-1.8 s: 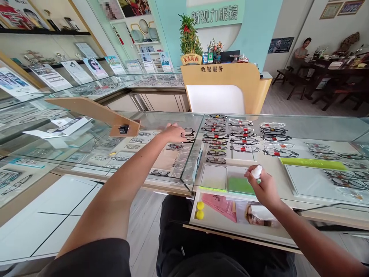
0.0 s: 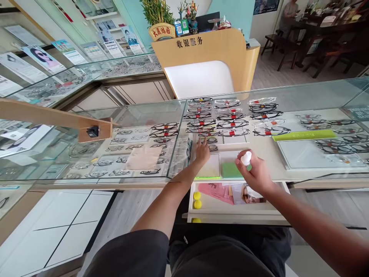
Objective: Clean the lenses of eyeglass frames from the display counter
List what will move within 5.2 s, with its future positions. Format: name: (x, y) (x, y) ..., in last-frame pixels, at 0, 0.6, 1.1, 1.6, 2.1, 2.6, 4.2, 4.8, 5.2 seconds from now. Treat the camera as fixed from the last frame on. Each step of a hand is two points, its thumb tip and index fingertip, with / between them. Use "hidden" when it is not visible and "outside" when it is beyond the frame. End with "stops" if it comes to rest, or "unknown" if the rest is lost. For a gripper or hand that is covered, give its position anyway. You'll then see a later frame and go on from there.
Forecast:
bunch of dark-rimmed eyeglasses: (209, 144) (208, 143) (215, 176) (211, 188) (168, 111) (168, 117) stops
left hand: (207, 149)/(210, 145) (208, 150)/(212, 141) (204, 181)/(214, 174) (184, 187)/(210, 181) (161, 116)/(167, 112) (165, 119)/(167, 118) (213, 231)/(212, 226) (218, 153)/(217, 143) (212, 138)/(211, 131)

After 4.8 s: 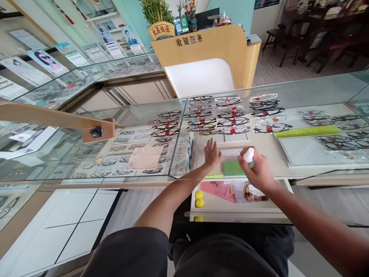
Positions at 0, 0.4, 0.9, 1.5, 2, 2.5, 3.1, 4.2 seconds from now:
bunch of thin-rimmed eyeglasses: hidden hidden hidden (207, 128) (227, 158) (225, 201) (183, 110) (172, 103)
left hand: (219, 151)/(218, 141) (213, 137)/(212, 129) (215, 133)/(218, 128) (208, 132)/(210, 126) (220, 159)/(224, 153) (218, 204)/(223, 197) (172, 112)/(182, 106) (168, 108)/(169, 108)

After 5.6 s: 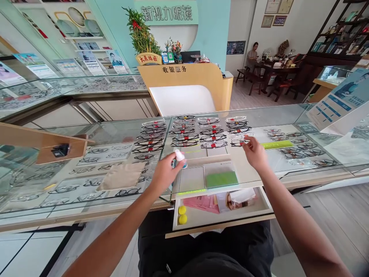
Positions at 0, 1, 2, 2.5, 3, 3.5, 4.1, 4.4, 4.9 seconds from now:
small white spray bottle: (179, 158) (156, 157) (83, 165) (87, 167) stops
dark round-rimmed eyeglasses: (241, 142) (239, 142) (201, 116) (205, 118) (198, 127) (201, 130) (206, 130) (210, 131) (212, 120)
left hand: (184, 160)/(183, 155) (164, 159)/(162, 160) (102, 166)/(86, 169) (199, 125)/(196, 125) (196, 125)/(196, 130) (199, 130)/(195, 131) (189, 126)/(187, 127) (184, 124)/(186, 124) (196, 132)/(200, 127)
right hand: (245, 145)/(243, 140) (243, 140)/(244, 142) (206, 116)/(204, 121) (209, 117)/(205, 121) (201, 126)/(198, 129) (200, 130)/(202, 130) (207, 131)/(207, 132) (209, 130)/(210, 131) (211, 122)/(211, 123)

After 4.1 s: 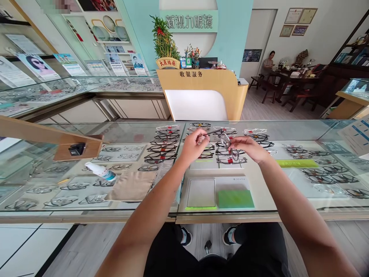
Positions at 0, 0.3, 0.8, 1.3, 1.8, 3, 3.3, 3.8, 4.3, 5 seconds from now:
small white spray bottle: (101, 172) (101, 172) (101, 172) (101, 172) (101, 172) (101, 172) (101, 172) (101, 172) (141, 158) (206, 135)
beige cleaning cloth: (132, 185) (132, 185) (132, 185) (132, 185) (132, 185) (136, 188) (135, 190) (192, 191) (197, 192) (197, 192)
dark round-rimmed eyeglasses: (225, 142) (230, 144) (236, 134) (245, 128) (257, 128) (249, 131) (248, 132) (248, 133) (253, 133) (247, 124)
left hand: (209, 139)/(207, 139) (204, 136)/(206, 136) (217, 146)/(223, 141) (226, 148)/(224, 144) (154, 188)/(148, 173) (124, 197)/(114, 196) (123, 184)/(110, 193) (237, 216)/(226, 202) unknown
right hand: (230, 146)/(230, 147) (233, 146)/(233, 147) (239, 138)/(237, 139) (244, 135)/(241, 135) (258, 129)/(257, 131) (249, 134)/(248, 133) (248, 135)/(246, 133) (249, 135)/(250, 134) (254, 133)/(256, 133) (244, 133)/(249, 136)

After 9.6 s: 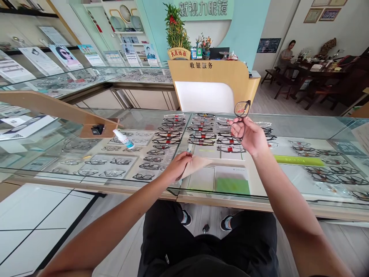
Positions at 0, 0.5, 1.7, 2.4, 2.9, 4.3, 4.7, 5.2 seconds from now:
beige cleaning cloth: (195, 164) (199, 150) (211, 153) (218, 139) (219, 136) (223, 135) (222, 139) (218, 143)
dark round-rimmed eyeglasses: (240, 119) (240, 119) (226, 130) (229, 124) (226, 126) (228, 124) (225, 126) (222, 129)
left hand: (193, 157)/(193, 158) (196, 139)/(195, 139) (217, 138)/(208, 143) (218, 136)/(213, 140) (219, 138)/(216, 141) (220, 139)/(214, 139) (220, 136)/(215, 138) (223, 142)/(220, 144)
right hand: (242, 117)/(244, 121) (243, 117)/(245, 120) (229, 129)/(228, 129) (231, 124)/(234, 127) (227, 126)/(230, 130) (231, 124)/(233, 128) (228, 126)/(229, 129) (225, 129)/(225, 132)

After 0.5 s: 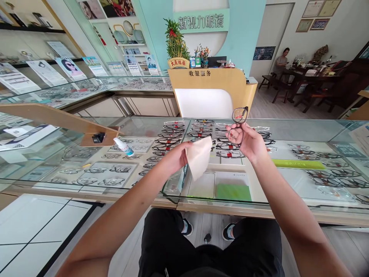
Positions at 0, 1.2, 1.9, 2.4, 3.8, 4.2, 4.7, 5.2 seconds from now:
beige cleaning cloth: (198, 156) (210, 159) (217, 145) (217, 142) (222, 141) (220, 145) (217, 150) (217, 151)
dark round-rimmed eyeglasses: (238, 125) (224, 136) (227, 131) (224, 133) (226, 131) (223, 133) (220, 136) (219, 136)
left hand: (195, 146)/(194, 146) (215, 145)/(207, 149) (217, 143)/(212, 146) (217, 144)/(215, 147) (219, 145)/(213, 145) (218, 142)/(214, 144) (221, 149)/(219, 150) (224, 152)/(220, 155)
right hand: (241, 124)/(243, 126) (227, 136)/(226, 136) (229, 131)/(232, 134) (225, 133)/(229, 137) (229, 130)/(231, 135) (226, 132)/(227, 136) (223, 136)/(223, 138) (222, 136)/(222, 138)

